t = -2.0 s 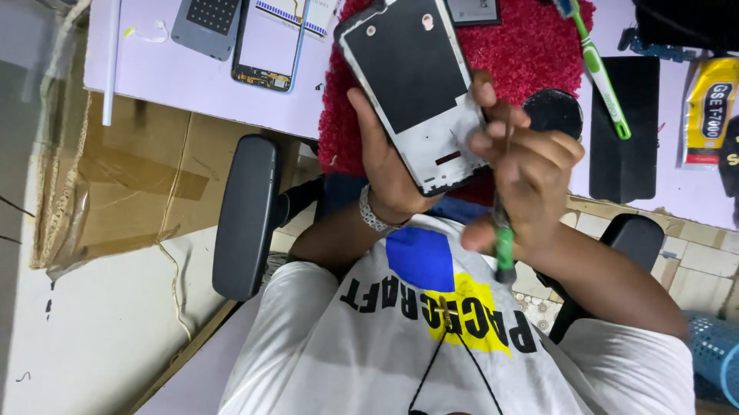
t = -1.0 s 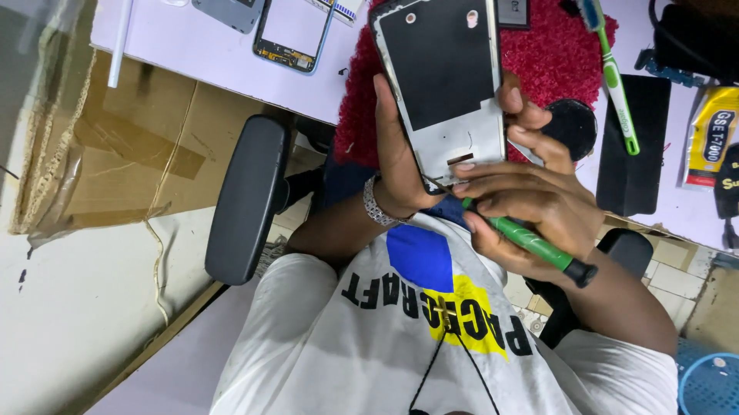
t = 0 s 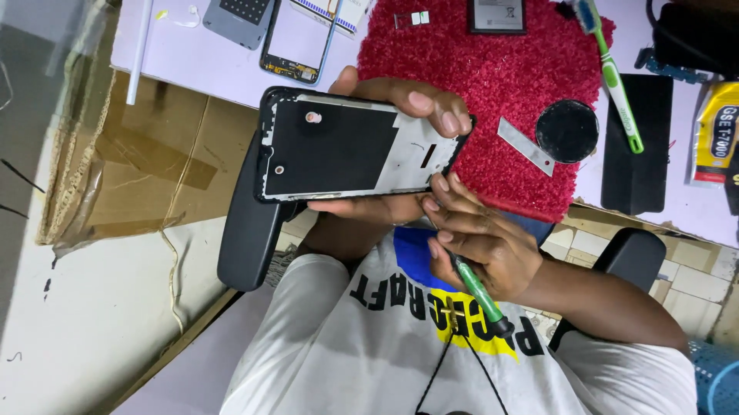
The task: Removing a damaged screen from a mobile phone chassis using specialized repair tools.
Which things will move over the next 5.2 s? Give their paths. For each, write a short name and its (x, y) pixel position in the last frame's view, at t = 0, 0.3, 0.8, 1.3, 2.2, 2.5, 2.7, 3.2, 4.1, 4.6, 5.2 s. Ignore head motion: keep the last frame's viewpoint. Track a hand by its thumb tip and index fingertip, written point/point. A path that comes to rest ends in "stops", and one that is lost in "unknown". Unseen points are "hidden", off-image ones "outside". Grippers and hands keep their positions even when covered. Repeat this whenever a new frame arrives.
black and silver phone chassis: (360, 145) (355, 147) (355, 166) (351, 146) (357, 140) (363, 153) (359, 155) (482, 91) (494, 100) (506, 107) (499, 117)
green precision screwdriver: (464, 270) (480, 265) (473, 259) (478, 260) (478, 256) (475, 258) (487, 260) (545, 246) (491, 209) (514, 198) (508, 229)
left hand: (309, 202)/(343, 77) (305, 205)/(340, 79) (303, 221)/(348, 96) (303, 206)/(348, 89) (301, 200)/(359, 88) (312, 210)/(378, 100) (307, 208)/(371, 98) (419, 57)/(561, 60) (460, 56)/(508, 70) (463, 100)/(476, 80) (476, 79)/(525, 97)
right hand: (429, 240)/(431, 225) (432, 239)/(445, 225) (431, 230)/(450, 228) (437, 229)/(459, 228) (439, 232)/(451, 222) (431, 235)/(445, 227) (444, 244)/(455, 229) (482, 237)/(526, 217) (442, 199)/(462, 186) (458, 175)/(477, 175) (460, 190)/(473, 199)

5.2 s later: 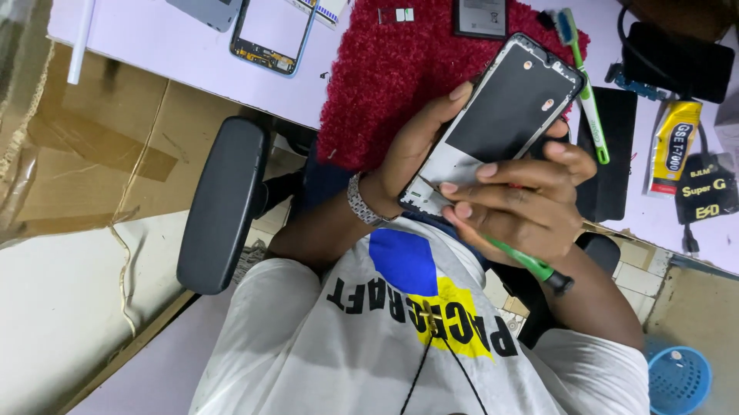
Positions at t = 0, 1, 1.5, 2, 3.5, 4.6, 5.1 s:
black and silver phone chassis: (491, 129) (491, 158) (489, 153) (442, 104) (374, 101) (427, 146) (406, 137)
green precision screwdriver: (503, 247) (557, 225) (522, 279) (585, 103) (535, 112) stops
green and white toothbrush: (587, 90) (587, 90) (587, 90) (587, 90) (451, 231) (450, 219) (505, 230)
left hand: (470, 89)/(518, 111) (471, 117)/(533, 140) (491, 132)/(544, 164) (388, 68)/(484, 35) (300, 114)/(375, 35) (318, 147)/(389, 83) (289, 141)/(344, 73)
right hand: (450, 201)/(463, 210) (504, 168)/(506, 157) (468, 196)/(484, 232) (538, 103)/(571, 136) (450, 236)/(450, 198) (454, 230)/(425, 216) (515, 251)/(482, 227)

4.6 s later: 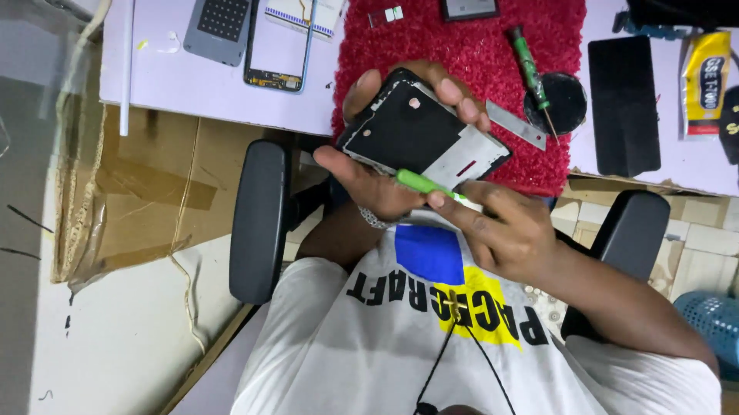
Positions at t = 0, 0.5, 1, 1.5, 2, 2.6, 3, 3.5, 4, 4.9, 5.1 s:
black and silver phone chassis: (423, 133) (403, 129) (373, 120) (366, 122) (377, 110) (391, 110) (419, 97) (417, 88) stops
green precision screwdriver: (532, 78) (532, 78) (532, 78) (532, 78) (532, 78) (532, 78) (532, 78) (543, 64) (547, 150) (519, 158) (515, 160)
green and white toothbrush: (464, 201) (523, 204) (520, 210) (572, 99) (490, 187) (575, 72) (614, 79) stops
left hand: (326, 152)/(375, 81) (300, 151)/(335, 81) (257, 142)/(275, 58) (244, 150)/(256, 64) (268, 124)/(287, 37) (284, 101)/(324, 11) (365, 139)/(486, 83) (358, 111)/(457, 76) (364, 109)/(463, 80) (367, 111)/(477, 90) (368, 106)/(476, 93)
right hand: (472, 211)/(440, 201) (538, 223)/(500, 204) (522, 217)/(491, 206) (583, 142)/(571, 114) (480, 193)/(464, 173) (544, 125)/(547, 86) (496, 139)/(485, 141) (533, 93)/(554, 89) (513, 159)/(543, 136) (473, 172)/(502, 154) (472, 177)/(503, 159)

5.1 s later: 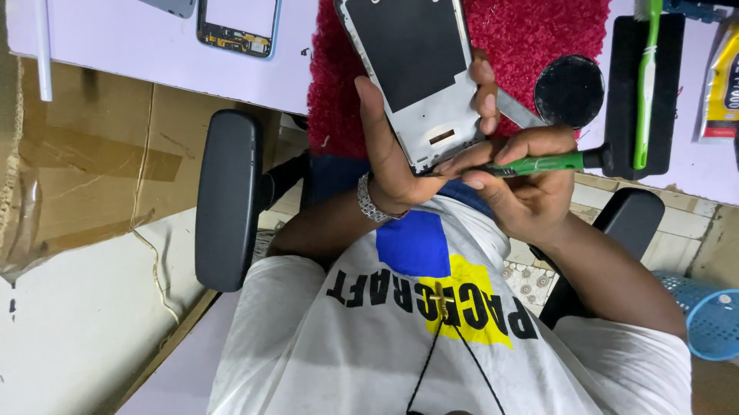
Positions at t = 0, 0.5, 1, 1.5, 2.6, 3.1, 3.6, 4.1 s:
black and silver phone chassis: (413, 69) (414, 67) (417, 65) (415, 62) (398, 75) stops
green precision screwdriver: (525, 166) (524, 171) (521, 182) (508, 198) (457, 256) stops
left hand: (354, 84)/(487, 78) (355, 81)/(485, 75) (357, 77)/(481, 75) (355, 73)/(476, 69) (347, 110)/(455, 61) (349, 115)/(456, 68) stops
right hand: (472, 180)/(511, 162) (473, 175)/(511, 166) (466, 180)/(505, 173) (440, 198)/(459, 178) (422, 196)/(435, 210) (420, 196)/(435, 213) (417, 196)/(439, 211) (429, 185)/(446, 211)

